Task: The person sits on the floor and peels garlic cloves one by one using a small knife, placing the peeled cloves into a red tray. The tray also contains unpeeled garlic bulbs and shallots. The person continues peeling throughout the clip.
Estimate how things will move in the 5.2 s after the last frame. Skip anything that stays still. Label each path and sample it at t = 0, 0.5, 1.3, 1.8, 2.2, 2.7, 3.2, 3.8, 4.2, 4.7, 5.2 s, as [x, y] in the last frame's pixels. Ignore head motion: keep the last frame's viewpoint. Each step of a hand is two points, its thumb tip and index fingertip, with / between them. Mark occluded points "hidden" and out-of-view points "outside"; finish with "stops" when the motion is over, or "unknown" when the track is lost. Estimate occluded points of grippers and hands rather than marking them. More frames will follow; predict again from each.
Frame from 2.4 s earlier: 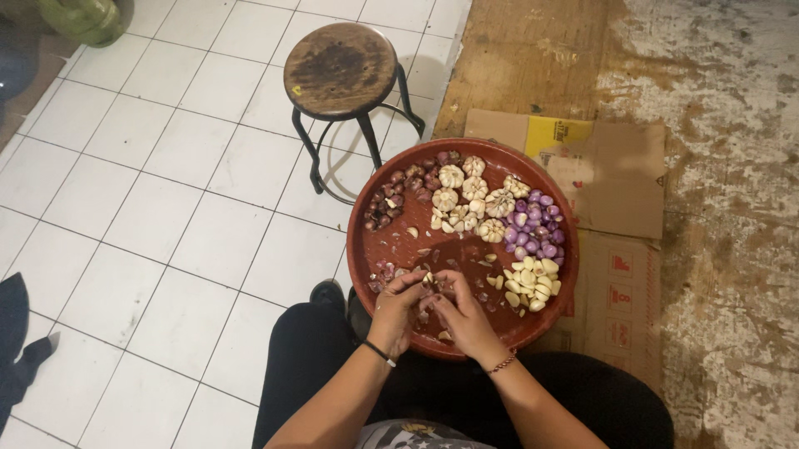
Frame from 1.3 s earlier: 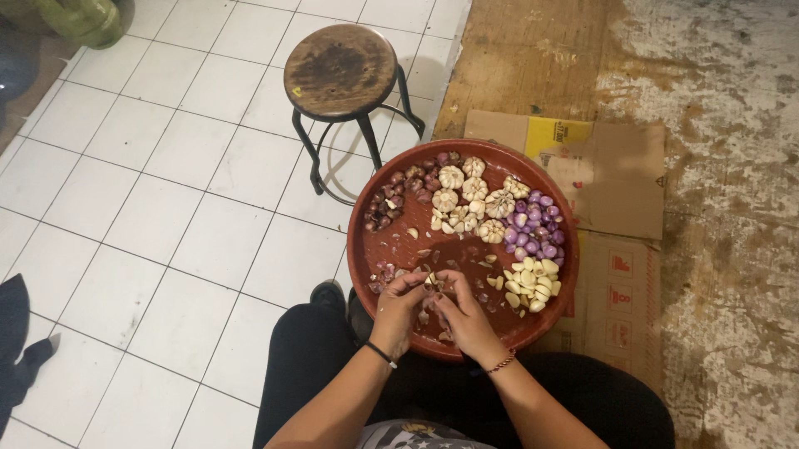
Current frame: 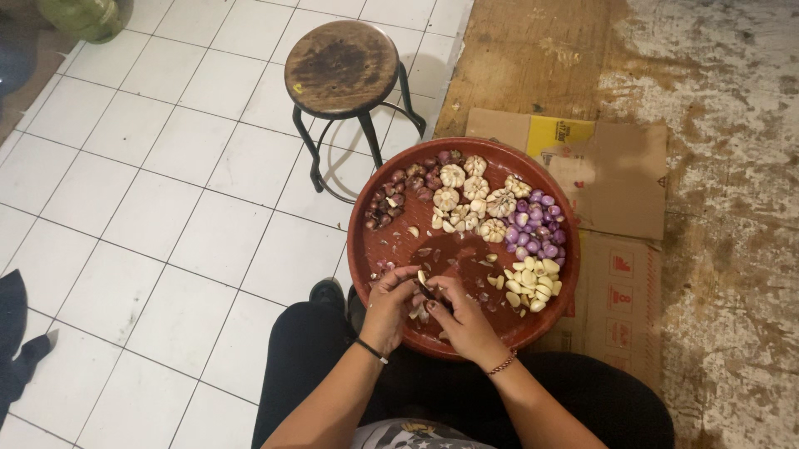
small knife with blue and black handle: [436, 298] [440, 298] [446, 315] [444, 312] [443, 309] [441, 305] [446, 308] [452, 311] [459, 322] stops
garlic clove: [422, 277] [420, 277] [515, 280] [550, 267] hidden hidden hidden hidden hidden hidden hidden
garlic clove: [413, 231] [413, 231] [413, 231] [413, 231] [413, 231] [418, 236] [414, 268] [438, 284] [445, 283] [443, 284] [438, 284]
left hand: [414, 280]/[419, 269] [413, 279]/[417, 271] [522, 286]/[524, 279] [558, 278]/[560, 260] [413, 224]/[417, 214] [414, 238]/[420, 230] [415, 272]/[417, 265] [434, 287]/[434, 282] [444, 293]/[445, 289] [438, 287]/[441, 280] [434, 293]/[440, 276]
right hand: [431, 305]/[429, 284] [434, 305]/[430, 286] [437, 298]/[435, 287] [431, 307]/[432, 290] [430, 298]/[435, 289] [428, 311]/[427, 305] [446, 294]/[445, 281] [448, 298]/[447, 284] [452, 289]/[451, 286] stops

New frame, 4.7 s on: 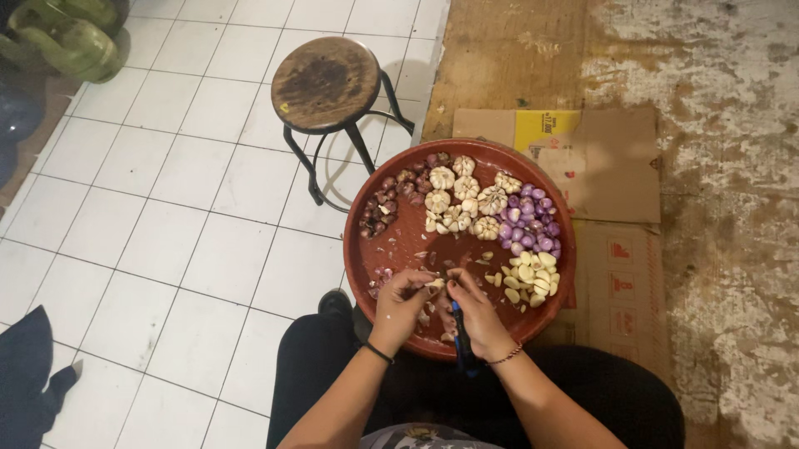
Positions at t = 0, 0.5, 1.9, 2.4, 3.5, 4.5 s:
small knife with blue and black handle: [458, 321] [455, 320] [431, 297] stops
garlic clove: [436, 284] [430, 285] [410, 275] stops
left hand: [431, 288]/[432, 281] [427, 294]/[430, 277] [404, 279]/[409, 266] [409, 280]/[414, 269] [411, 282]/[418, 268] [410, 277]/[412, 264]
right hand: [449, 285]/[443, 285] [448, 288]/[438, 290] [426, 307]/[428, 295] [428, 304]/[422, 274] [435, 303]/[424, 279] [433, 303]/[426, 280]

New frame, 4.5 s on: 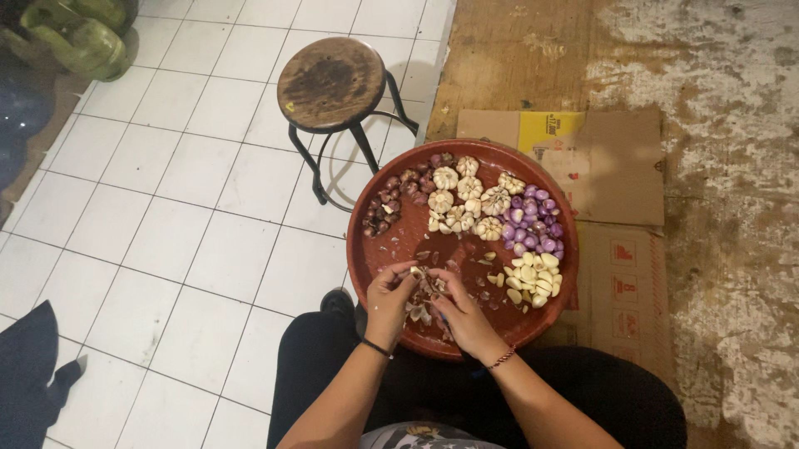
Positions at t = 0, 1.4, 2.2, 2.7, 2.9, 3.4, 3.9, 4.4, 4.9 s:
small knife with blue and black handle: [437, 291] hidden [436, 287] [432, 291] [433, 291] [434, 289] [452, 303] [434, 290] [434, 290]
left hand: [414, 276]/[416, 263] [416, 279]/[417, 265] [417, 279]/[419, 265] [415, 280]/[418, 260] [420, 284]/[421, 269] [424, 286]/[422, 277] [410, 279]/[413, 264] [415, 284]/[424, 268] [418, 286]/[424, 273]
right hand: [436, 301]/[430, 278] [447, 283]/[441, 267] [437, 296]/[429, 273] [434, 299]/[434, 287] [433, 301]/[434, 279] [433, 297]/[431, 276] [449, 289]/[447, 270] [431, 298]/[432, 277] [433, 300]/[433, 280]

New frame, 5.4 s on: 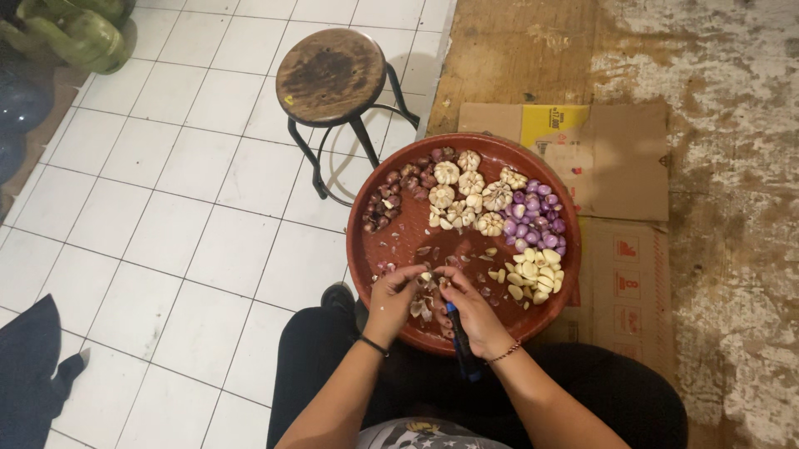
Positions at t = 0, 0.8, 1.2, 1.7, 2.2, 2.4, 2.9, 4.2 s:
small knife with blue and black handle: [456, 322] [464, 317] [435, 290] [435, 287] stops
left hand: [420, 279]/[427, 268] [403, 271]/[410, 262] [414, 282]/[414, 266] [418, 280]/[418, 270] [416, 279]/[416, 268] [417, 280]/[416, 270] [413, 276]/[414, 267] [412, 275]/[414, 267]
right hand: [444, 287]/[434, 276] [453, 280]/[448, 267] [432, 299]/[434, 279] [434, 298]/[431, 276] [432, 296]/[432, 268] [433, 296]/[433, 268] [431, 295]/[431, 268] [435, 290]/[431, 268]

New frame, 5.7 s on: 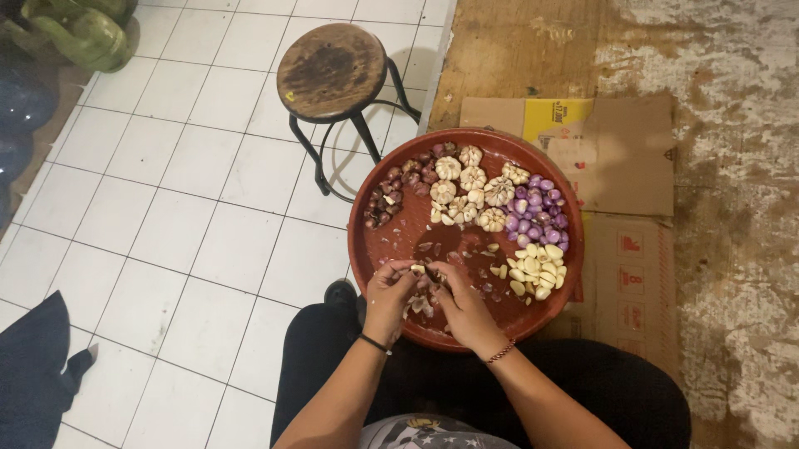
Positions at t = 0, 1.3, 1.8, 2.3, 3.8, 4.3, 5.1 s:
small knife with blue and black handle: [438, 279] [433, 288] [435, 282] [431, 283] [435, 283] [452, 309] [458, 337]
garlic clove: [418, 268] [417, 270] [415, 272] [412, 272] [419, 271] [417, 271] [493, 266]
left hand: [412, 272]/[413, 264] [413, 277]/[415, 261] [412, 275]/[415, 263] [410, 276]/[412, 262] [417, 274]/[417, 267] [413, 276]/[412, 265] [482, 267]/[487, 257]

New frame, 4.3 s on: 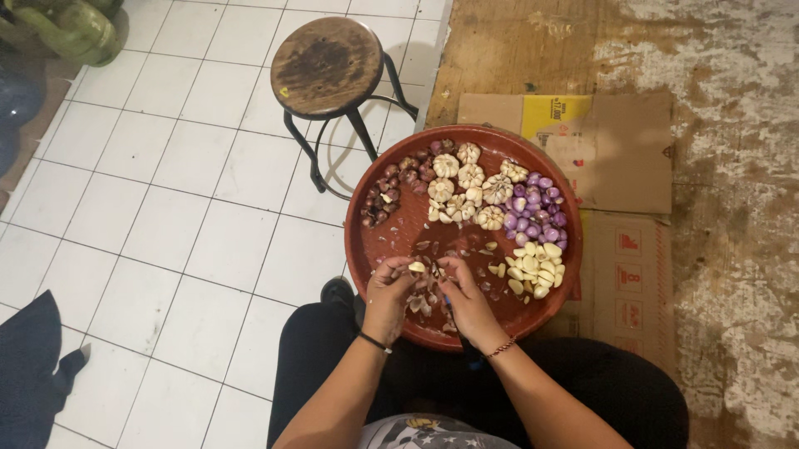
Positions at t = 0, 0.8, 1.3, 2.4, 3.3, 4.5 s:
small knife with blue and black handle: [452, 306] [457, 333] [462, 339] [453, 325] [435, 308] [440, 307]
garlic clove: [417, 267] [493, 262] hidden hidden hidden hidden
garlic clove: [433, 213] [433, 213] [433, 213] hidden [416, 292] [432, 296]
left hand: [412, 272]/[411, 261] [482, 264]/[487, 253] [519, 252]/[509, 235] [446, 209]/[446, 200] [412, 294]/[416, 281] [427, 299]/[428, 294]
right hand: [442, 281]/[438, 265] [436, 286]/[431, 271] [437, 290]/[435, 275] [431, 292]/[429, 275] [439, 314]/[433, 290] [438, 314]/[441, 295]

